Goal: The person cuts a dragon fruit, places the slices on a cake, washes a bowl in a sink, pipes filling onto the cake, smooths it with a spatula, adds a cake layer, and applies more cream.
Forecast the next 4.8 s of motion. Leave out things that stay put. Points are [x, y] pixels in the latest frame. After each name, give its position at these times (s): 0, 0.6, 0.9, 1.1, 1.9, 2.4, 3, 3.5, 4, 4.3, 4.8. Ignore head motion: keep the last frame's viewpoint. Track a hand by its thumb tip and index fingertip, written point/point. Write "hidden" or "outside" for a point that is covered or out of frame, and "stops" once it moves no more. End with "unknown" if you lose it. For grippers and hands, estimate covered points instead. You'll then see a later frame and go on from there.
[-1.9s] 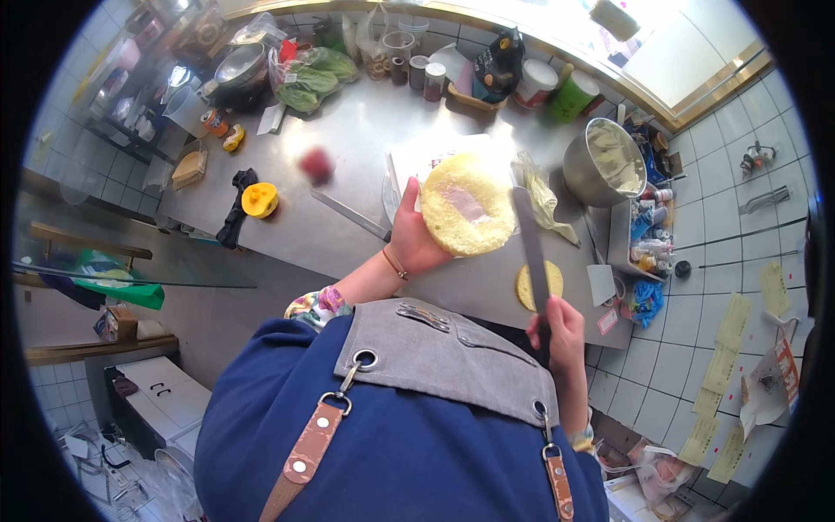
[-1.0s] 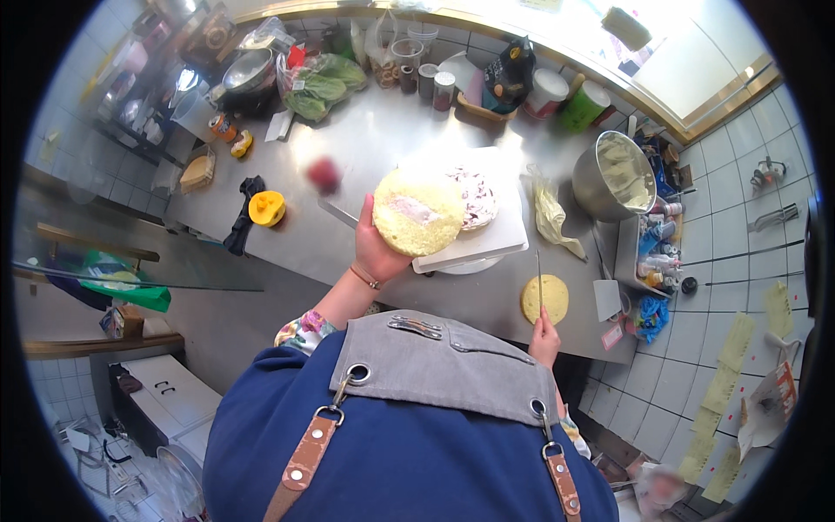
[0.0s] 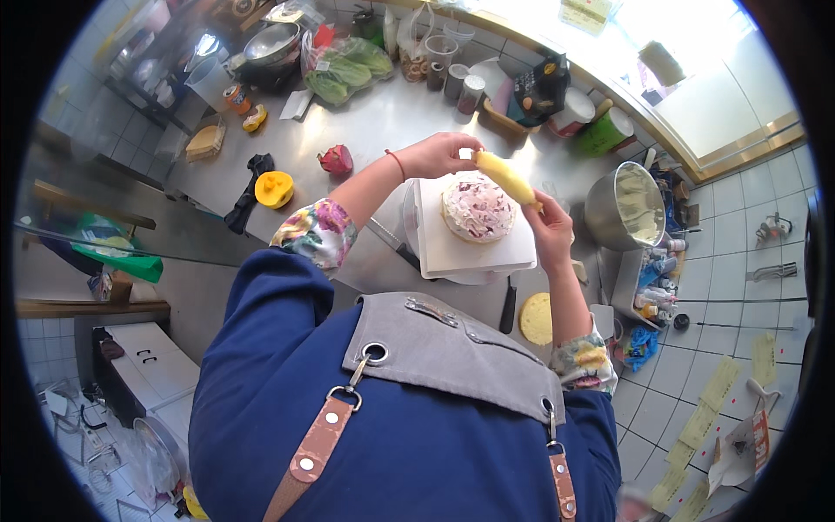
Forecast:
round sponge cake layer: [506, 179] [483, 201] [482, 201] [481, 201] [479, 201] [473, 200] [487, 208] stops
black-handled icing spatula: [509, 295] [509, 295] [509, 295] [509, 295] [509, 295] [509, 295] [509, 295] [509, 283] [542, 303] [580, 226] [472, 181]
left hand: [477, 170]/[482, 161] [446, 186]/[460, 183] [442, 209]/[459, 208] [444, 209]/[455, 210] [457, 177]/[454, 165] [458, 171]/[454, 166] [489, 183]/[488, 176] [545, 355]/[571, 340] [458, 295]/[459, 281] [467, 287]/[473, 279] [419, 246]/[439, 253]
right hand: [524, 206]/[525, 190] [486, 244]/[481, 227] [499, 246]/[495, 227] [494, 239]/[489, 226] [515, 194]/[519, 179] [499, 182]/[499, 180] [527, 301]/[526, 295] [488, 305]/[496, 291] [533, 323]/[544, 313] [596, 268]/[593, 238] [487, 177]/[495, 175]

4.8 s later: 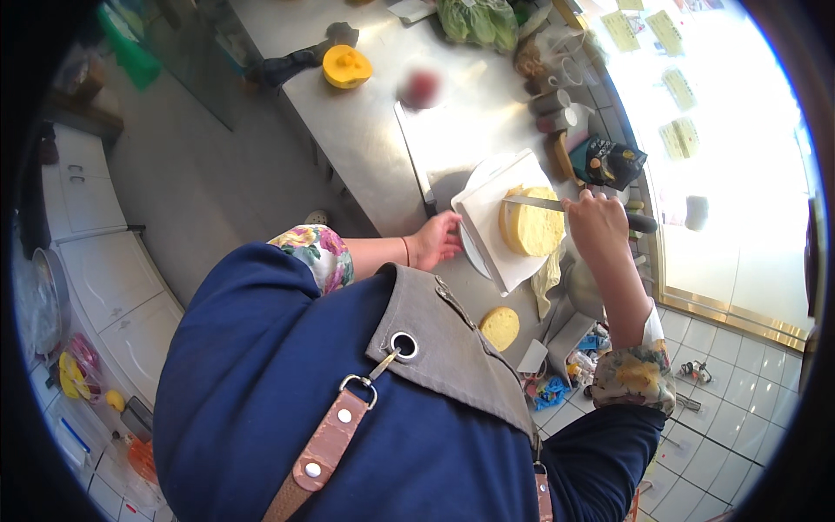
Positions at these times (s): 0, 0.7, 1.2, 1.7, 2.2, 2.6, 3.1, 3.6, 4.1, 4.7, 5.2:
round sponge cake layer: [538, 222] [528, 222] [523, 210] [531, 209] [537, 223] stops
black-handled icing spatula: [564, 206] [552, 230] [546, 231] [552, 251] [543, 265] [541, 288] [532, 344] [646, 333] [624, 314] [623, 298] [547, 265]
cake turntable with white board and base cake: [509, 227] [497, 231] [489, 223] [493, 220] [502, 225] [494, 221] stops
left hand: [460, 215]/[469, 231] [427, 172]/[458, 200] [421, 160]/[459, 187] [428, 169]/[456, 198] [436, 155]/[463, 188] [434, 169]/[457, 201] [430, 177]/[446, 200] [383, 210]/[401, 221] [376, 216]/[392, 225] [399, 211]/[414, 220] [388, 218]/[411, 225]
right hand: [575, 211]/[577, 213] [562, 235]/[565, 237] [551, 234]/[561, 237] [558, 262]/[563, 262] [538, 286]/[544, 276] [532, 319]/[542, 309] [530, 352]/[533, 347] [650, 340]/[648, 332] [620, 318]/[620, 317] [627, 314]/[633, 296] [553, 307]/[558, 285]

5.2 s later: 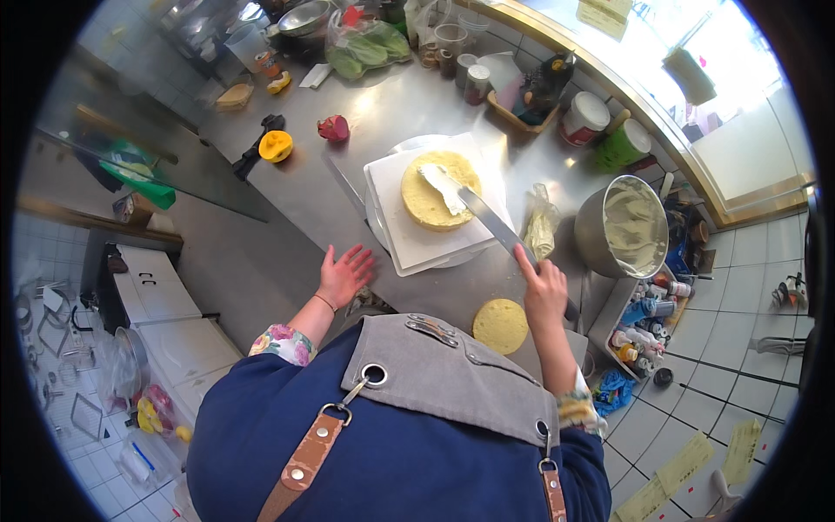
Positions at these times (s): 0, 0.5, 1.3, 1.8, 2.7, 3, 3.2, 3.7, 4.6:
black-handled icing spatula: [500, 230] [671, 258] [648, 234] [630, 240] [477, 221] [517, 260] [477, 226] [486, 240] [466, 252]
left hand: [332, 244]/[362, 245] [349, 240]/[375, 248] [328, 256]/[353, 262] [332, 251]/[355, 259] [375, 220]/[395, 224] [383, 226]/[397, 233] [389, 232]/[400, 242] [414, 268]/[424, 272] [352, 222]/[387, 230]
right hand: [536, 278]/[519, 246] [683, 276]/[681, 265] [656, 239]/[655, 235] [634, 246]/[635, 238] [498, 254]/[495, 235] [525, 290]/[528, 270] [490, 259]/[493, 244] [496, 273]/[500, 259] [468, 280]/[474, 267]

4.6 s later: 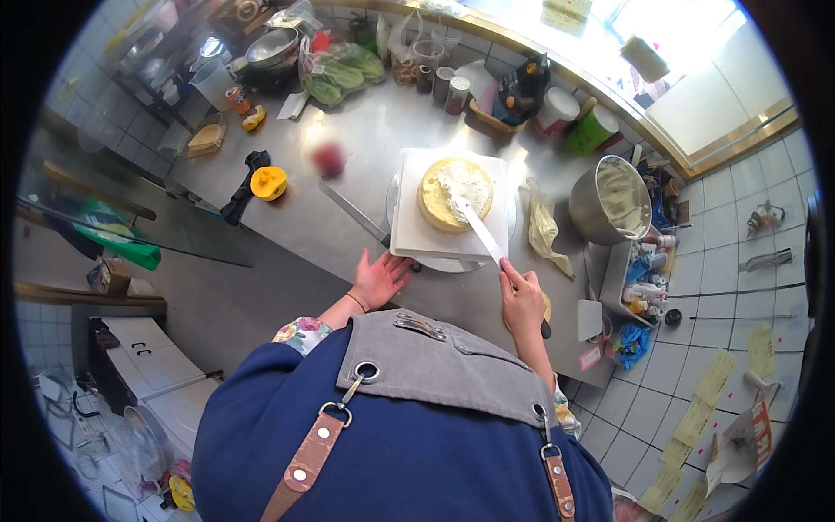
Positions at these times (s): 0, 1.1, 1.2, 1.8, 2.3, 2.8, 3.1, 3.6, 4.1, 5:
black-handled icing spatula: [493, 251] [488, 244] [478, 258] [476, 267] [473, 263] [499, 265] [467, 275] [483, 255] [494, 227] [525, 276]
left hand: [368, 247]/[404, 248] [375, 248]/[411, 254] [376, 249]/[413, 255] [381, 253]/[412, 257] [379, 248]/[413, 254] [388, 253]/[425, 264] [366, 248]/[400, 250] [373, 243]/[409, 247] [378, 241]/[412, 248] [378, 247]/[412, 255]
right hand: [502, 274]/[503, 262] [500, 265]/[501, 253] [494, 276]/[494, 263] [490, 293]/[491, 280] [489, 283]/[490, 271] [511, 289]/[513, 276] [484, 297]/[485, 284] [491, 281]/[493, 266] [505, 248]/[505, 232] [527, 305]/[531, 289]

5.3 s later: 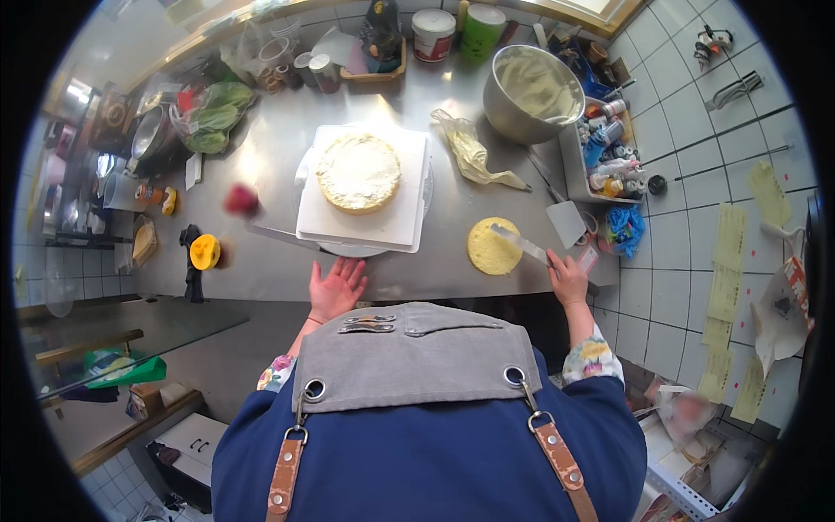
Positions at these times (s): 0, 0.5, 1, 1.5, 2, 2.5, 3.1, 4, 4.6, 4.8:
black-handled icing spatula: [538, 253] [505, 246] stops
piping bag of cream: [470, 153] [468, 151] [480, 146] [481, 195] [536, 205] [498, 164] [467, 145] [472, 139] [470, 131] [469, 128]
left hand: [316, 259]/[347, 251] [316, 266]/[345, 256] [415, 261]/[426, 244] [498, 156]/[508, 168] [528, 197]/[525, 176] [523, 248]/[519, 189] [350, 250]/[367, 237] [301, 273]/[320, 254] [296, 252]/[324, 235] [300, 248]/[333, 235]
right hand: [550, 267]/[548, 249] [500, 209]/[506, 196] [477, 175]/[499, 149] [476, 212]/[513, 183] [478, 199]/[482, 159] [533, 124]/[506, 134] [485, 106]/[463, 127] [485, 99]/[482, 111] [481, 93]/[480, 97] [481, 91]/[480, 95]

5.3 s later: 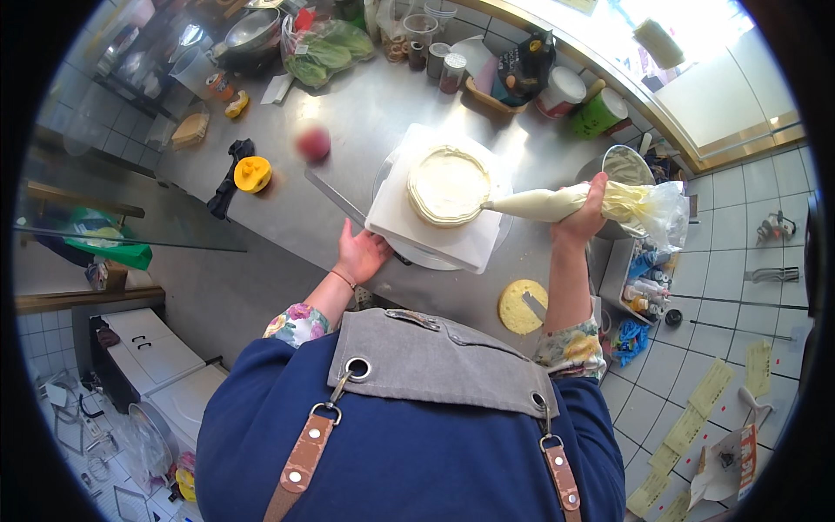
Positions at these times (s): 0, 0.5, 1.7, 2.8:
piping bag of cream: [579, 202] [582, 200] [552, 262] [552, 262]
left hand: [350, 218]/[388, 220] [364, 236]/[403, 244] [280, 231]/[269, 224] [262, 201]/[263, 179]
right hand: [600, 176]/[597, 177] [607, 173]/[602, 175] [526, 273]/[529, 267] [334, 250]/[336, 229]

